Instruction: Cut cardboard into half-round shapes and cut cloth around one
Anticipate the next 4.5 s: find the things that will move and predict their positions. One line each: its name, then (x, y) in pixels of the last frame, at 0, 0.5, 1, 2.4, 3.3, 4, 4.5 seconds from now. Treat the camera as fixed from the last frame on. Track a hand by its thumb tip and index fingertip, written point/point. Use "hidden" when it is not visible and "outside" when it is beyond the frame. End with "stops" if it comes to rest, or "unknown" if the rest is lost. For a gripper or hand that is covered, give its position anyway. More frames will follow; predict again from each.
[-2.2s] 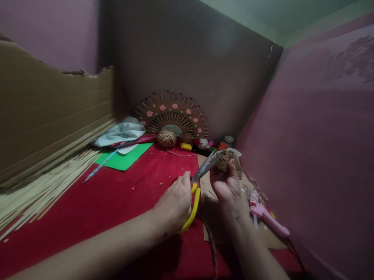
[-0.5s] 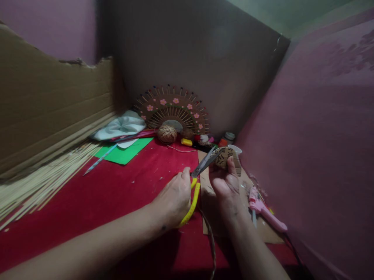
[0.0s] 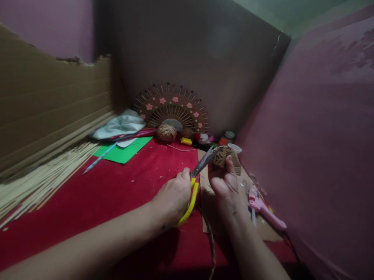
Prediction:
yellow-handled scissors: (193, 176) (192, 176) (186, 167) (190, 176) (187, 169) (187, 169) (193, 176)
brown cardboard half-round with black lettering: (225, 158) (224, 158) (224, 159) (225, 159) (224, 162) (227, 167) (231, 163)
left hand: (189, 197)/(190, 175) (182, 187)/(184, 184) (184, 179)/(184, 175) (183, 183)/(182, 183) (186, 177)/(185, 171) (184, 176)/(189, 161) (188, 183)/(194, 163)
right hand: (228, 153)/(228, 147) (224, 155)/(225, 150) (228, 155)/(230, 152) (225, 157)/(229, 153) (232, 159)/(230, 156) (234, 165)/(233, 157) (233, 162)/(237, 153)

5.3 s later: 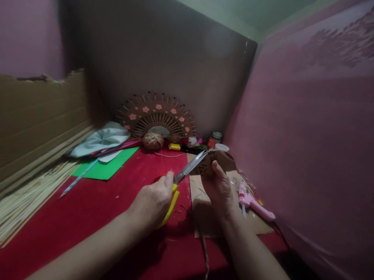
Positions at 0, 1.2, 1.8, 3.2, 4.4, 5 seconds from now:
left hand: (168, 190)/(172, 180) (170, 191)/(172, 185) (171, 187)/(174, 175) (173, 191)/(175, 180) (170, 198)/(172, 190) (170, 185)/(172, 172)

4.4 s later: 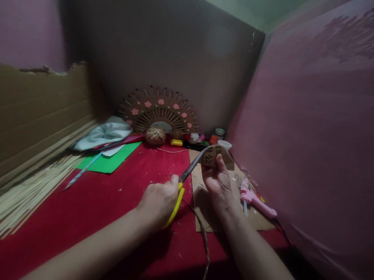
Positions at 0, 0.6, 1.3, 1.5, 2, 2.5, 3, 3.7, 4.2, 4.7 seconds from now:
yellow-handled scissors: (181, 180) (175, 172) (169, 167) (167, 165) (167, 165) (168, 167) (170, 168) (174, 175) (176, 177) (173, 172)
brown cardboard half-round with black lettering: (216, 157) (214, 160) (211, 166) (209, 166) (213, 167) (218, 175) (222, 174) (222, 179) (217, 173) (207, 168)
left hand: (171, 193)/(174, 185) (172, 180)/(173, 167) (167, 174)/(173, 157) (165, 172)/(170, 157) (164, 174)/(169, 157) (166, 174)/(170, 159) (168, 175)/(172, 161) (170, 181)/(178, 164) (172, 185)/(182, 166) (177, 178)/(176, 169)
right hand: (218, 154)/(219, 148) (218, 156)/(219, 151) (205, 172)/(208, 160) (202, 173)/(200, 162) (210, 171)/(212, 160) (227, 171)/(219, 160) (229, 167)/(222, 157) (231, 169)/(222, 161) (225, 168)/(218, 159) (209, 169)/(208, 159)

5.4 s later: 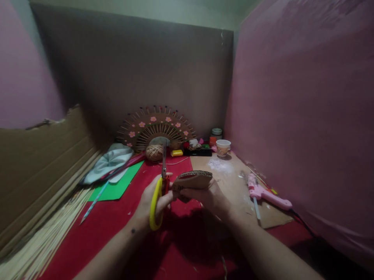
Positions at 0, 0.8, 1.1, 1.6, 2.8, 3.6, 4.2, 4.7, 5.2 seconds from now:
yellow-handled scissors: (163, 177) (170, 182) (168, 180) (168, 181) (153, 204) (155, 210) (146, 210) (152, 218) (152, 217)
brown cardboard half-round with black lettering: (192, 183) (193, 184) (189, 186) (191, 186) (191, 205) (192, 215) (189, 211) (191, 216) (191, 219)
left hand: (180, 190)/(173, 176) (186, 201)/(177, 175) (186, 198)/(176, 174) (183, 195)/(175, 175) (143, 212)/(159, 191) (145, 214)/(156, 200) (142, 217)/(153, 201) (145, 225)/(157, 210) (144, 223)/(156, 206)
right hand: (180, 193)/(177, 184) (184, 194)/(179, 183) (199, 178)/(189, 170) (199, 181)/(190, 171) (181, 198)/(175, 206) (180, 210)/(173, 212) (180, 205)/(178, 214) (181, 212)/(173, 219) (181, 214)/(174, 221)

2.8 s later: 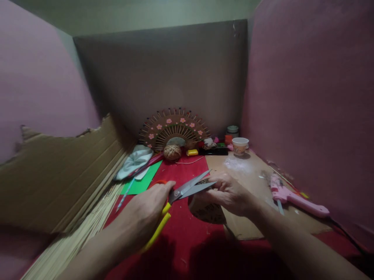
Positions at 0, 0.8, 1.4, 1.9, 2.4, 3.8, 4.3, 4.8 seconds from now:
yellow-handled scissors: (172, 199) (174, 205) (166, 205) (172, 212) (172, 211) hidden (181, 178) (172, 171)
brown cardboard half-round with black lettering: (207, 202) (208, 212) (206, 208) (208, 214) (208, 216) (202, 211) (204, 194) (215, 180)
left hand: (164, 206)/(177, 188) (166, 208)/(174, 196) (164, 210)/(172, 197) (166, 218)/(175, 205) (165, 215)/(175, 202) unknown
right hand: (197, 195)/(192, 203) (196, 206)/(190, 208) (196, 202)/(195, 210) (198, 208)/(191, 214) (197, 211)/(191, 216) (200, 201)/(195, 204) (206, 169)/(203, 173) (215, 163)/(214, 163)

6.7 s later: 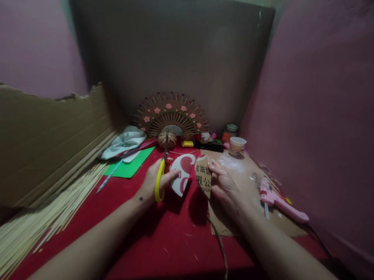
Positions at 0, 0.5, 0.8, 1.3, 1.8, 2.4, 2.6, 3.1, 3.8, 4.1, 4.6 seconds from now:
yellow-handled scissors: (165, 162) (183, 170) (178, 169) (185, 172) (183, 172) (185, 175) stops
brown cardboard half-round with black lettering: (203, 176) (196, 185) (194, 181) (201, 189) (201, 189) (202, 185) (202, 184) (203, 183) stops
red and white cardboard half-round: (182, 173) (191, 172) hidden hidden hidden hidden hidden hidden hidden hidden hidden
left hand: (180, 170)/(175, 165) (193, 180)/(190, 169) (189, 179)/(187, 169) (198, 184)/(198, 171) (199, 187)/(199, 186) (209, 204)/(201, 186) (209, 200)/(201, 186) (207, 202)/(201, 182) (208, 204)/(203, 175) (206, 193)/(200, 175) (204, 189)/(203, 188)
right hand: (206, 166)/(208, 159) (197, 170)/(199, 166) (198, 171)/(199, 163) (206, 160)/(203, 163) (205, 159)/(202, 166) (206, 157)/(207, 165) (205, 156)/(205, 166) (204, 160)/(205, 165) (211, 158)/(208, 164) (214, 156)/(210, 161) (214, 156)/(210, 161)

